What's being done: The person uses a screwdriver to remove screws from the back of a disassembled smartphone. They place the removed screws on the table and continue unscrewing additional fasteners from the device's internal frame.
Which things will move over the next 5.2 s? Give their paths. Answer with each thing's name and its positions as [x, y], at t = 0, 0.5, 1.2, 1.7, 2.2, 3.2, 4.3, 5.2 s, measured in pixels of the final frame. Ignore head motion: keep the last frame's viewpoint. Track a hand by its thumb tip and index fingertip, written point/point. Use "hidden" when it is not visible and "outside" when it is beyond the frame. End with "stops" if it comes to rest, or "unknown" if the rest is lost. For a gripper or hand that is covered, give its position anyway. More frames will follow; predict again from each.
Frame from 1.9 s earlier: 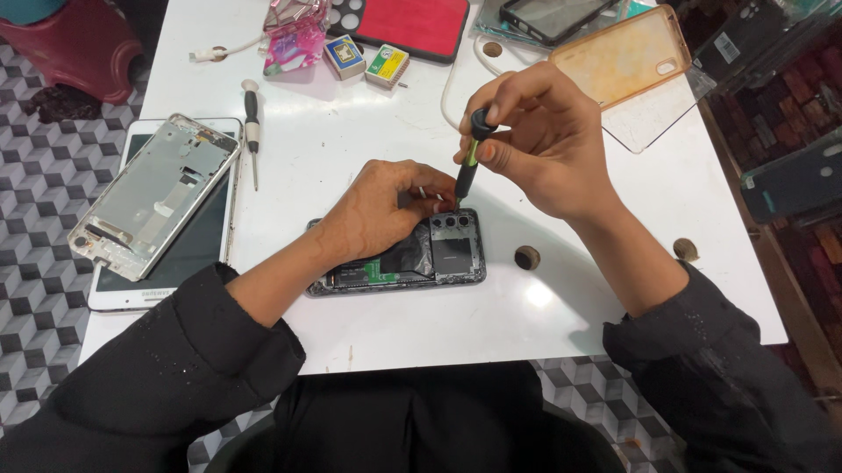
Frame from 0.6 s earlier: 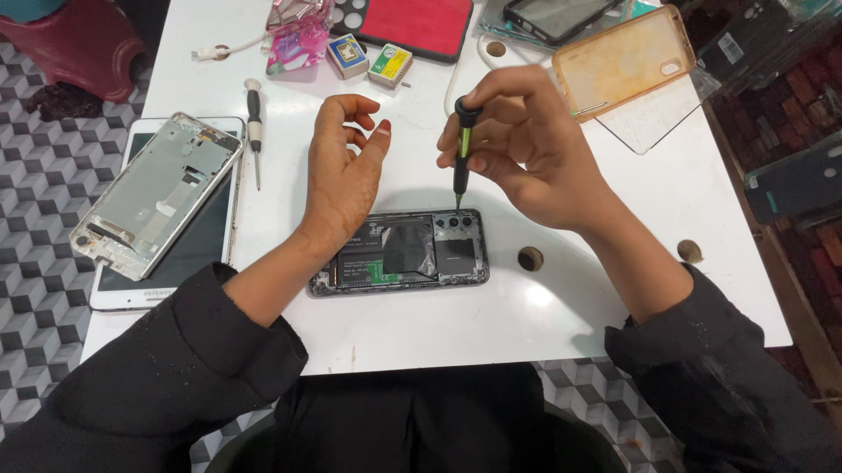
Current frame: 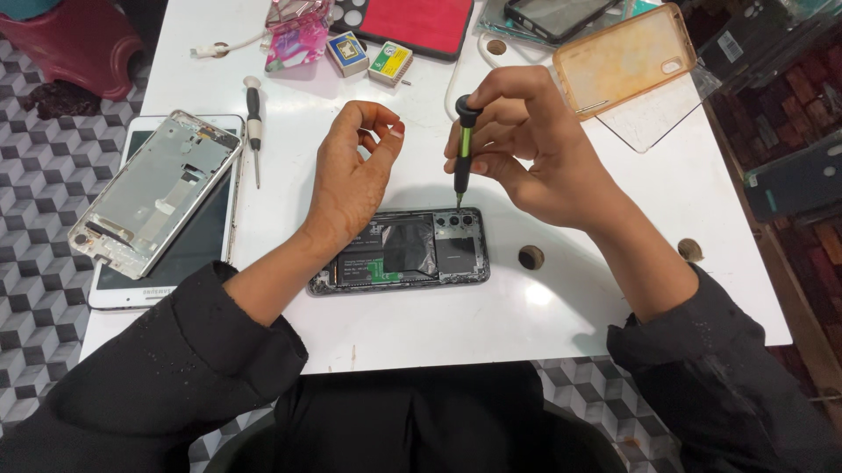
left hand: [402, 130]/[393, 126] [403, 133]/[396, 129] [419, 152]/[416, 149] [437, 186]/[440, 179] [440, 187]/[440, 181] [435, 190]/[442, 184] [436, 191]/[443, 186] [450, 299]/[430, 208]
right hand: [475, 163]/[480, 102] [479, 161]/[487, 98] [477, 162]/[487, 100] [475, 163]/[488, 99] [475, 163]/[488, 101] [476, 162]/[490, 98] [477, 163]/[491, 99] [486, 153]/[497, 86]

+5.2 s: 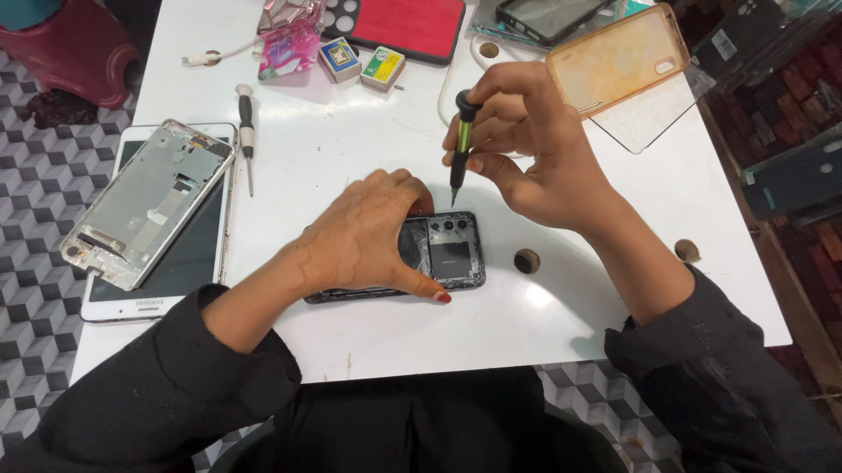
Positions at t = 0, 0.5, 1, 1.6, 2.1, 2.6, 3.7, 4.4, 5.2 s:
green and black screwdriver: [460, 147] [487, 114] [485, 110] [482, 111] [479, 116] [477, 117] [556, 85] [520, 179] [522, 181]
black smartphone with back removed: [395, 258] [386, 210] [353, 163] [337, 151] [329, 138] [325, 137] [374, 139] [422, 231] [435, 232]
left hand: [442, 304]/[421, 214] [433, 215]/[418, 135] [389, 160]/[406, 121] [403, 160]/[397, 162] [380, 180]/[380, 185] [380, 172]/[380, 178] [389, 124]/[401, 102] [280, 108]/[267, 94] [238, 245]/[216, 203]
right hand: [474, 159]/[480, 93] [494, 123]/[508, 59] [494, 121]/[502, 60] [493, 121]/[501, 60] [480, 127]/[497, 65] [481, 129]/[490, 61] [558, 65]/[556, 3] [486, 227]/[462, 170] [481, 220]/[488, 175]

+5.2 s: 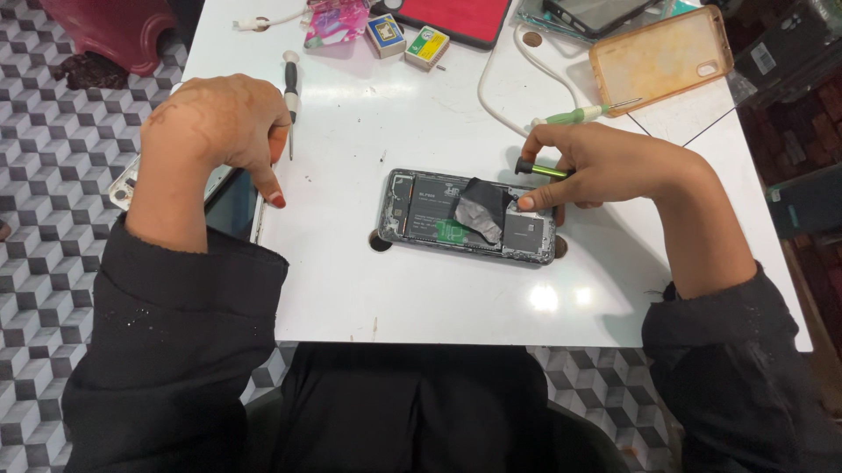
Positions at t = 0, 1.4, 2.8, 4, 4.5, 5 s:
green and black screwdriver: [566, 175] [515, 187] [627, 99] [550, 83] [686, 19] [617, 58]
black smartphone with back removed: [468, 217] [464, 233] stops
left hand: [270, 208]/[252, 163] [354, 143]/[320, 106] [334, 105]/[332, 93] [323, 98]/[331, 91] [362, 107]/[348, 102] [381, 74]/[368, 77]
right hand: [519, 209]/[528, 165] [478, 245]/[475, 189] [688, 62]/[581, 112] [520, 101]/[545, 89] [678, 7]/[673, 16] [565, 77]/[552, 66]

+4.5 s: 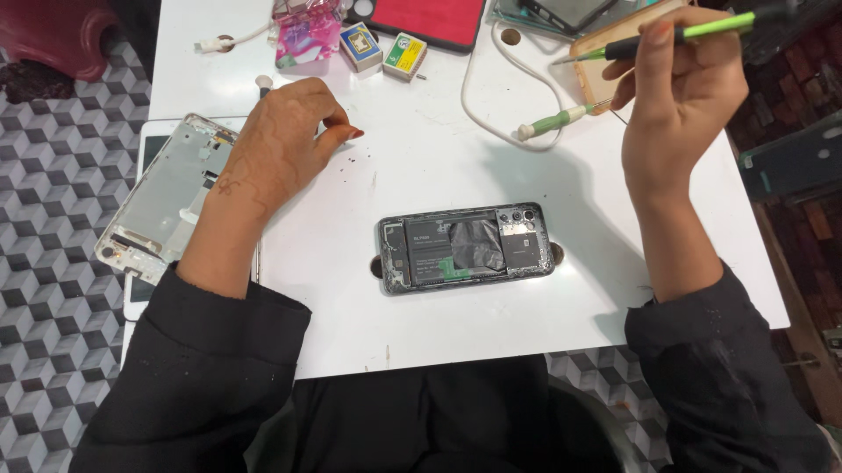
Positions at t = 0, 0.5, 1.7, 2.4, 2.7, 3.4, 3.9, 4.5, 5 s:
green and black screwdriver: [664, 39] [607, 96] [433, 103] [454, 95] [415, 119] [425, 112] [419, 110] [448, 97] [447, 107]
tiny dark screw: hidden hidden hidden hidden hidden hidden hidden [379, 133] [380, 163]
left hand: [353, 130]/[338, 126] [374, 105]/[360, 108] [377, 168]/[383, 159] [364, 157]/[378, 135] [325, 134]/[313, 96] [341, 169]/[335, 166] [333, 141]/[340, 138] [373, 135]/[348, 119] [378, 171]/[373, 121]
right hand: [658, 31]/[652, 33] [559, 113]/[546, 102] [388, 147]/[396, 146] [403, 121]/[432, 113] [401, 162]/[403, 147] [406, 169]/[405, 141] [397, 149]/[396, 134] [385, 132]/[396, 119] [392, 156]/[421, 154]

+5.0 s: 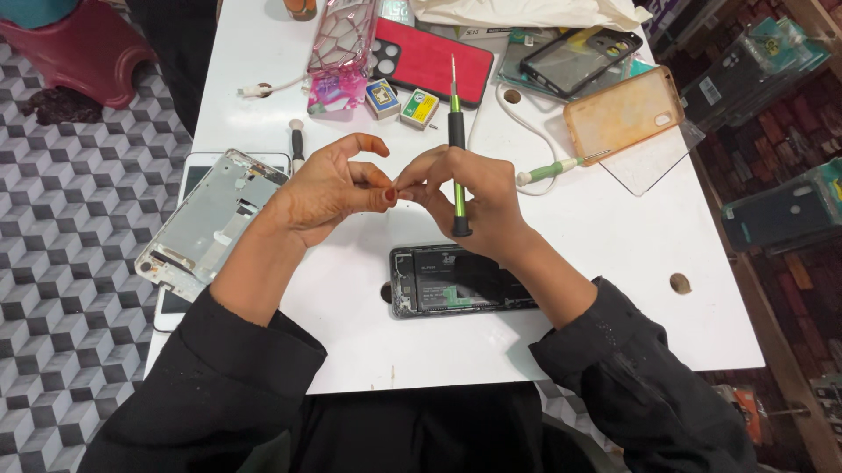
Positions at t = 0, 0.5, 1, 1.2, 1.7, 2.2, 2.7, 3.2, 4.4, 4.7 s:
green and black screwdriver: [458, 147] [467, 122] [456, 130] [454, 132] [448, 136] [447, 136] [434, 155] [399, 204] [392, 214] [392, 210]
black smartphone with back removed: [470, 280] [469, 276] [457, 277] [449, 279] stops
tiny dark screw: [397, 192] [407, 191] [416, 191] [420, 190] [423, 186] [418, 182] hidden hidden hidden hidden
left hand: [392, 199]/[388, 156] [399, 282]/[411, 236] [384, 294]/[402, 249] [377, 294]/[396, 250] [371, 294]/[393, 250] [374, 296]/[390, 250] [368, 281]/[380, 245] [362, 278]/[357, 247] stops
right hand: [407, 186]/[434, 186] [413, 166]/[444, 152] [413, 179]/[442, 148] [420, 188]/[449, 151] [422, 182]/[446, 159] [420, 174]/[445, 156] [403, 199]/[426, 174] [420, 257]/[394, 230] [418, 258]/[385, 243] [399, 259]/[382, 237]

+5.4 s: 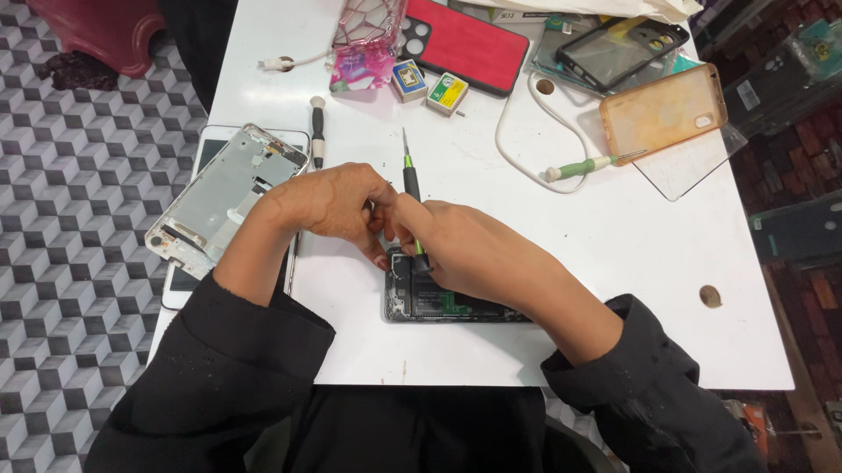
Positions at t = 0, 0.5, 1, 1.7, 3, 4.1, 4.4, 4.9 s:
green and black screwdriver: [414, 204] [407, 202] [425, 194] [425, 199] [441, 156] [415, 199] [407, 225] [415, 216]
left hand: [375, 271]/[375, 238] [377, 268]/[373, 236] [384, 270]/[381, 239] [383, 271]/[382, 240] [389, 270]/[382, 242] [390, 270]/[387, 240] [399, 267]/[404, 241] [393, 226]/[404, 214]
right hand: [438, 256]/[405, 228] [426, 254]/[403, 224] [440, 247]/[417, 215] [441, 251]/[419, 223] [432, 174]/[473, 85] [415, 218]/[440, 164] [405, 242]/[416, 204] [407, 224]/[429, 189]

